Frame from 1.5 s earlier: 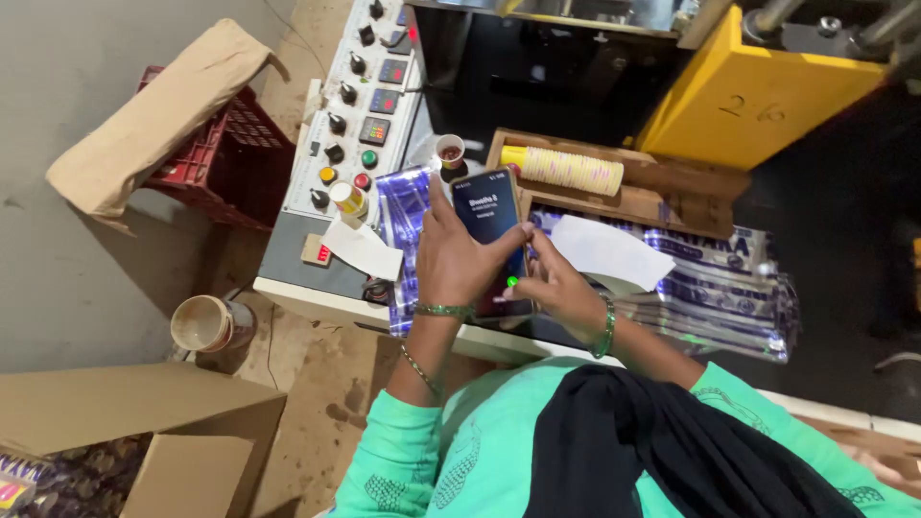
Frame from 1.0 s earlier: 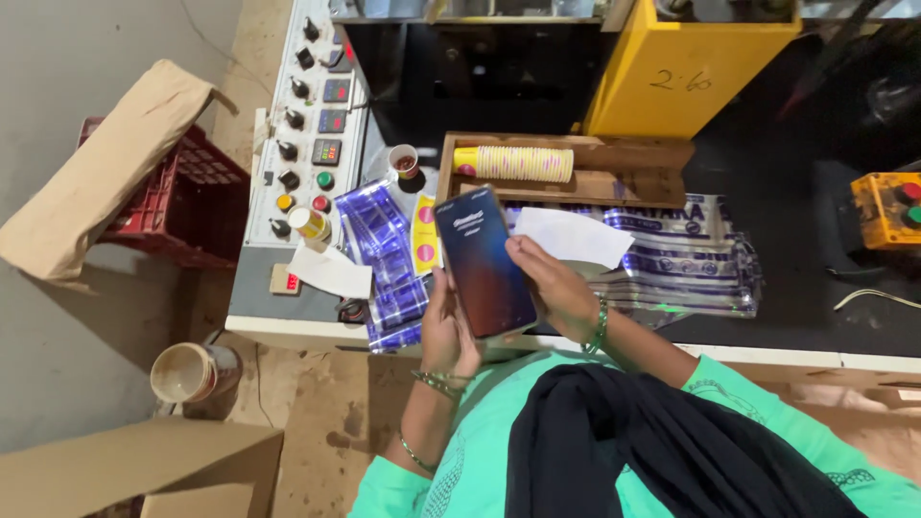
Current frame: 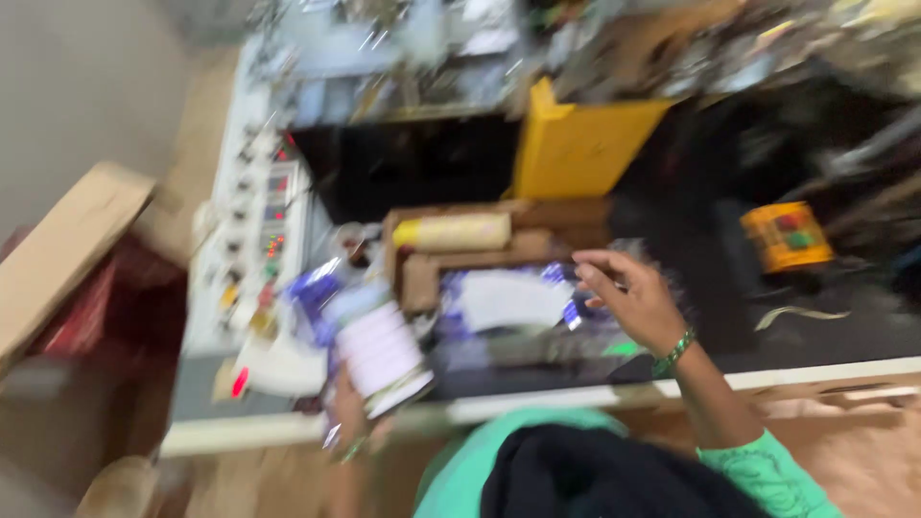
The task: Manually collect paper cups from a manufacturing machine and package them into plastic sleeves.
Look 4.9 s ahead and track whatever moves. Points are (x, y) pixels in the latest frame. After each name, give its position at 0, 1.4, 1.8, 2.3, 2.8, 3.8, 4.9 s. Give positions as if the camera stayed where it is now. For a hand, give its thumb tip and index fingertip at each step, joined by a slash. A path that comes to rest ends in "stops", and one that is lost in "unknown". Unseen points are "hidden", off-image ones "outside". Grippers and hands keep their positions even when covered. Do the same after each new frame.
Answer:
smartphone: (377, 350) hidden (344, 331) stops
long stack of yellow paper cups: hidden hidden (747, 121) (573, 222) stops
stack of white paper cup blanks: hidden hidden hidden hidden (513, 289) (544, 397) (629, 293)
right hand: (585, 275)/(576, 259) outside (638, 162)/(652, 148) (544, 226)/(537, 227) (520, 320)/(526, 266) (567, 413)/(553, 376) (539, 328)/(539, 270)

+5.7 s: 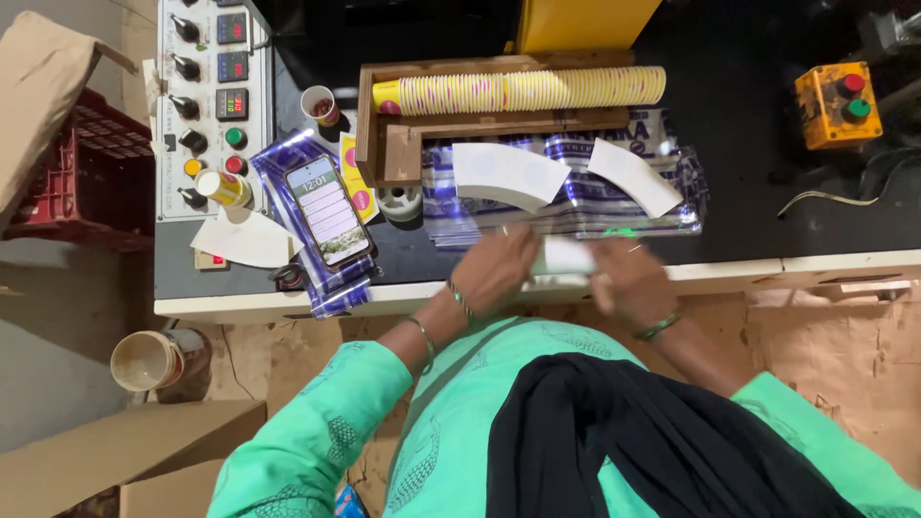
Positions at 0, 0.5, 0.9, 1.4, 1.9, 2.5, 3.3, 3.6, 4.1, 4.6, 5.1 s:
bunch of white paper cup blanks: (561, 259) (609, 171) (636, 172) (636, 172) hidden hidden hidden hidden hidden hidden hidden
bunch of white paper cup blanks: hidden hidden (532, 263) (547, 277) (618, 172) (639, 172) hidden hidden hidden hidden hidden
bunch of white paper cup blanks: hidden hidden hidden hidden hidden (536, 284) (628, 173) (644, 177) (644, 177) hidden hidden
bunch of white paper cup blanks: hidden hidden hidden hidden hidden hidden hidden (526, 190) (538, 283) (625, 173) (646, 179)
left hand: (518, 262)/(525, 244) (471, 181)/(483, 148) (499, 276)/(496, 248) (513, 283)/(516, 270) (471, 180)/(484, 147) (506, 289)/(508, 266) (475, 172)/(488, 137) (484, 211)/(492, 175) (514, 291)/(514, 281) (479, 173)/(489, 138) (492, 231)/(495, 203)
right hand: (595, 274)/(593, 247) (586, 197)/(606, 151) (555, 280)/(547, 229) (578, 289)/(569, 259) (618, 213)/(637, 168) (556, 300)/(552, 259) (634, 210)/(655, 176) (541, 232)/(552, 164) (562, 295)/(554, 267) (634, 209)/(652, 178) (547, 243)/(546, 188)

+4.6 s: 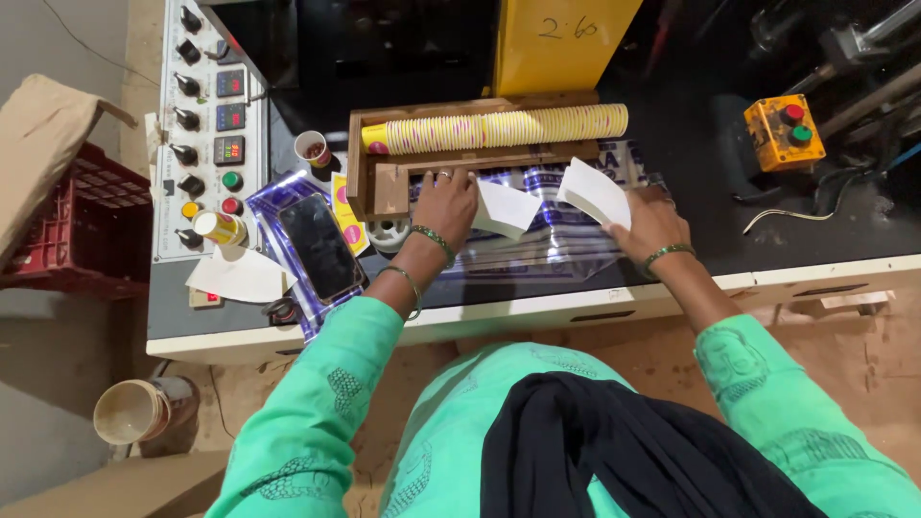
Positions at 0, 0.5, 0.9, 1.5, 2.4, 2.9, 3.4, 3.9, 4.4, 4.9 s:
stack of white paper cup blanks: (609, 200) (609, 200) (609, 200) (609, 200) (609, 200) (609, 200) (615, 202) (614, 205) (616, 213) (620, 221)
bunch of white paper cup blanks: (597, 193) (615, 197) (615, 197) hidden hidden hidden hidden hidden hidden hidden
bunch of white paper cup blanks: hidden (507, 234) (525, 305) (611, 177) (635, 157) (632, 154) (644, 161) hidden hidden hidden
left hand: (461, 200)/(468, 167) (477, 253)/(478, 226) (504, 313)/(502, 302) (460, 203)/(467, 172) (518, 296)/(515, 290) (586, 177)/(601, 157) (584, 179)/(608, 142) (587, 178)/(632, 140) (590, 213)/(621, 177) (611, 243)/(652, 179)
right hand: (608, 226)/(623, 196) (528, 261)/(524, 210) (550, 313)/(541, 288) (614, 214)/(637, 180) (567, 303)/(556, 275) (644, 183)/(666, 146) (680, 207)/(677, 195) (667, 225)/(654, 208) (631, 211)/(651, 178) (622, 245)/(639, 197)

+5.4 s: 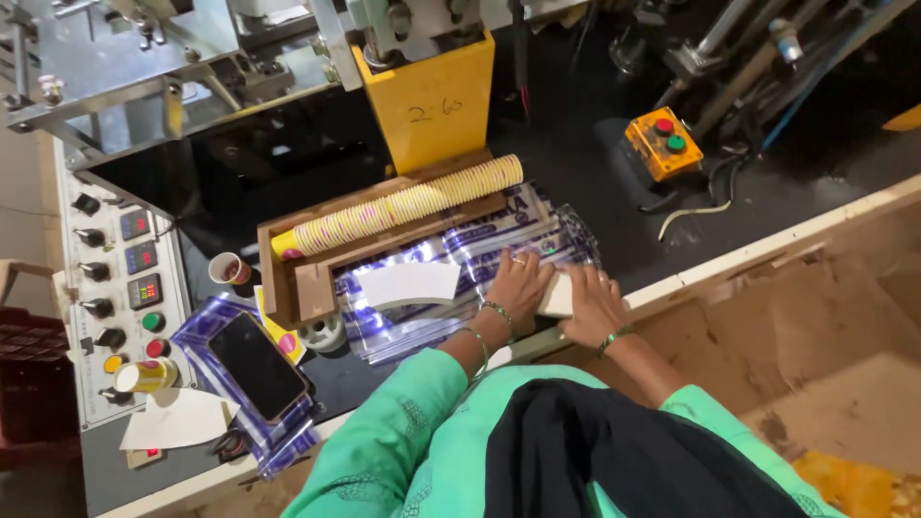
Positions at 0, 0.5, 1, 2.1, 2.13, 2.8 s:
stack of white paper cup blanks: (554, 294) (565, 294) (651, 271) (638, 310) (647, 306) (641, 291)
left hand: (530, 313)/(544, 268) (549, 317)/(550, 270) (628, 294)/(599, 250) (622, 326)/(649, 278) (638, 327)/(656, 278) (627, 333)/(637, 265)
right hand: (569, 322)/(568, 267) (572, 319)/(557, 267) (639, 295)/(687, 261) (628, 354)/(654, 303) (636, 345)/(664, 300) (635, 310)/(650, 303)

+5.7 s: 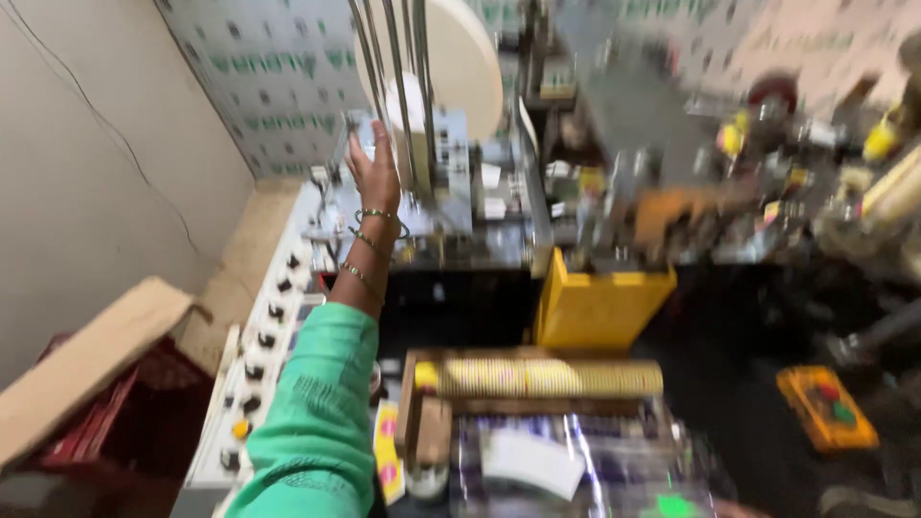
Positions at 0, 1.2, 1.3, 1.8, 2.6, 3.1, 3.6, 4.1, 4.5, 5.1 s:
bunch of white paper cup blanks: hidden outside outside (664, 496) outside outside hidden hidden hidden hidden
bunch of white paper cup blanks: hidden hidden hidden hidden outside (639, 481) (651, 483) (651, 483) (651, 483) hidden
bunch of white paper cup blanks: hidden hidden hidden hidden hidden hidden (542, 479) outside outside (652, 479)
left hand: (383, 134)/(373, 138) outside outside (494, 475)/(501, 434) outside (507, 487)/(519, 441) (500, 476)/(507, 450) outside outside/(545, 505) outside/(515, 498)
right hand: outside/(708, 497) outside outside (664, 502)/(673, 463) outside outside/(648, 483) (560, 516)/(569, 456) outside outside outside/(573, 493)

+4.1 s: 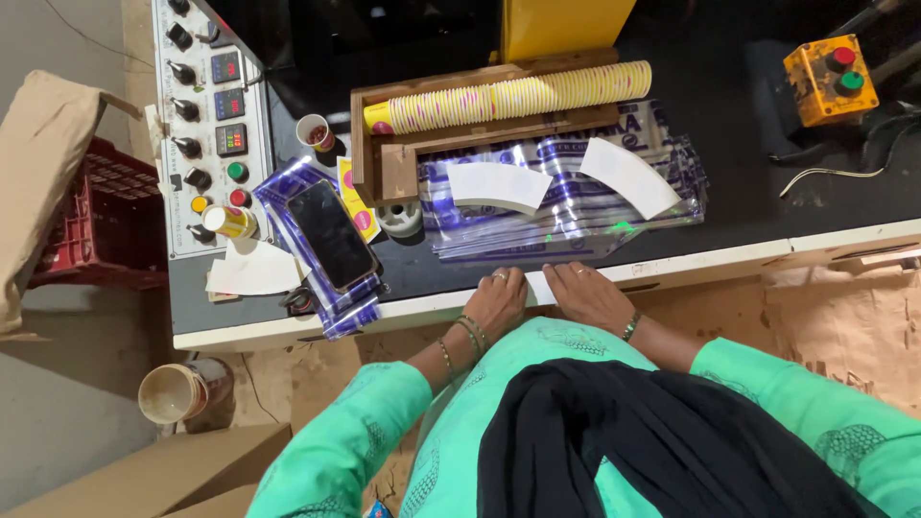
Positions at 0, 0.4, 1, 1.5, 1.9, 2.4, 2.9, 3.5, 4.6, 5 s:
bunch of white paper cup blanks: (538, 288) (553, 242) (629, 176) (629, 176) hidden hidden hidden hidden hidden hidden
bunch of white paper cup blanks: hidden hidden (524, 227) (537, 287) (621, 163) (632, 174) (632, 174) hidden hidden hidden
bunch of white paper cup blanks: hidden hidden hidden hidden hidden (514, 196) (534, 291) (621, 157) (633, 171) (633, 171)
bunch of white paper cup blanks: hidden hidden hidden hidden hidden hidden hidden hidden (546, 284) (638, 149)
left hand: (515, 297)/(513, 284) (512, 253)/(520, 220) (495, 253)/(489, 216) (511, 299)/(511, 287) (483, 202)/(483, 163) (479, 213)/(478, 187) (510, 300)/(507, 285) (471, 188)/(474, 162) (515, 293)/(519, 276) (469, 195)/(476, 161)
right hand: (556, 301)/(549, 264) (587, 255)/(586, 230) (545, 257)/(546, 201) (563, 301)/(552, 274) (625, 210)/(641, 173) (538, 233)/(538, 180) (557, 297)/(543, 267) (626, 200)/(642, 163) (573, 294)/(564, 270) (645, 190)/(664, 160)

